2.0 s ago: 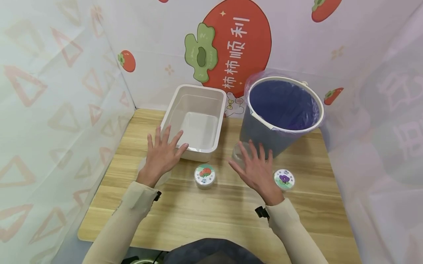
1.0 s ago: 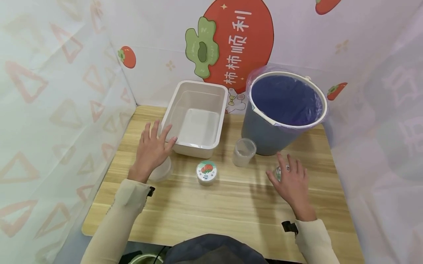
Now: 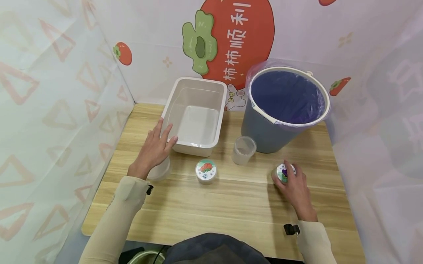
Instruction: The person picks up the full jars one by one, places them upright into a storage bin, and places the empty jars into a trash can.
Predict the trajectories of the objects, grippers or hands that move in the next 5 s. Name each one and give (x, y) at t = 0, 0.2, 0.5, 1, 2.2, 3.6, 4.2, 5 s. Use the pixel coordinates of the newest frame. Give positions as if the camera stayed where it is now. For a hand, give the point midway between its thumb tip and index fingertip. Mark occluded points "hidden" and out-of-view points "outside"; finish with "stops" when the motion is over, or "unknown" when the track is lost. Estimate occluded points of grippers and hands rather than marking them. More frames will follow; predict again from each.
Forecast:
jar with purple grape label lid: (284, 174) (284, 173) (283, 174) (279, 169) (248, 153) (207, 123) (194, 120) (187, 119)
right hand: (281, 170) (281, 169) (281, 169) (279, 166) (246, 151) (203, 120) (191, 118) (185, 117)

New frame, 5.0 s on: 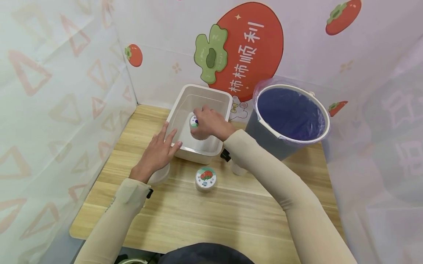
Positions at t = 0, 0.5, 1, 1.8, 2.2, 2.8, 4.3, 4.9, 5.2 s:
jar with purple grape label lid: (197, 125) (195, 125) (195, 126) (198, 139) (199, 145) stops
right hand: (193, 122) (191, 122) (191, 122) (190, 137) (191, 147) (186, 142) (211, 133) (242, 125) (260, 125)

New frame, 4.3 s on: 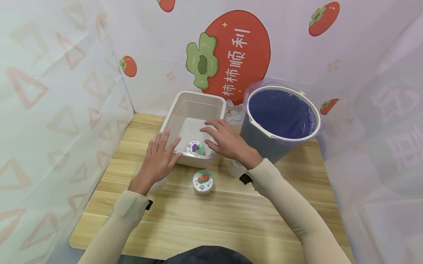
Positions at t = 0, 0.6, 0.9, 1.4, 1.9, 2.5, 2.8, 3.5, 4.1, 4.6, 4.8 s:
wide translucent empty jar: (157, 180) (157, 180) (157, 180) (157, 180) (157, 180) (157, 180) (159, 170) (159, 170) (143, 164) (160, 131) (181, 119)
left hand: (179, 147) (178, 160) (168, 164) (162, 168) (162, 172) (164, 173) (165, 173) (163, 172) (143, 165) (155, 133) (179, 122)
right hand: (204, 136) (232, 127) (249, 126) (279, 128) (288, 135) stops

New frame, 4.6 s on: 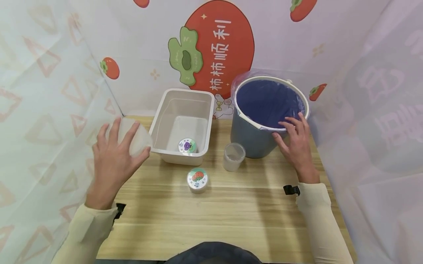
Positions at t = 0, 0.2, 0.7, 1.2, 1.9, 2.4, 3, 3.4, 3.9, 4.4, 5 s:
wide translucent empty jar: (134, 138) (154, 124) (203, 103) (238, 91) (273, 96) (266, 106) hidden hidden hidden hidden hidden
left hand: (141, 136) (164, 123) (217, 105) (254, 96) (289, 103) (279, 109) (274, 114) (275, 108) (269, 111) (251, 139) (227, 175)

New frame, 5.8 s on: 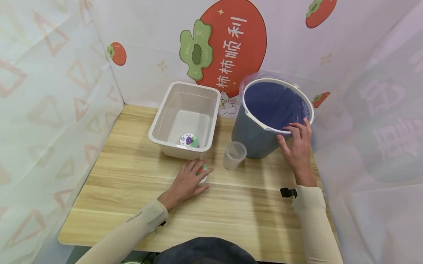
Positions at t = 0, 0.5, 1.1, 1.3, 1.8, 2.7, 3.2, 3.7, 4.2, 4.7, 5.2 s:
jar with red strawberry label lid: (200, 174) (203, 174) (219, 178) (223, 174) (242, 156) (275, 122) (282, 109) (283, 106) (276, 109) (273, 112) (270, 114)
left hand: (210, 179) (210, 179) (225, 183) (229, 179) (247, 163) (285, 127) (294, 114) (295, 110) (286, 111) (285, 111) (282, 111)

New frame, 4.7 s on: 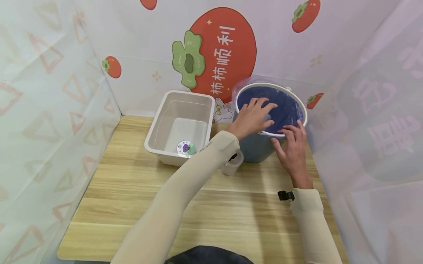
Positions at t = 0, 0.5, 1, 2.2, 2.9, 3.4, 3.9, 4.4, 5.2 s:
small clear empty jar: (232, 164) (232, 164) (232, 164) (232, 164) (233, 157) (234, 157) (237, 154) (243, 149) (261, 128)
left hand: (277, 113) (274, 114) (262, 124) (244, 154) (243, 161) (243, 160) (246, 156) (251, 153) (270, 132)

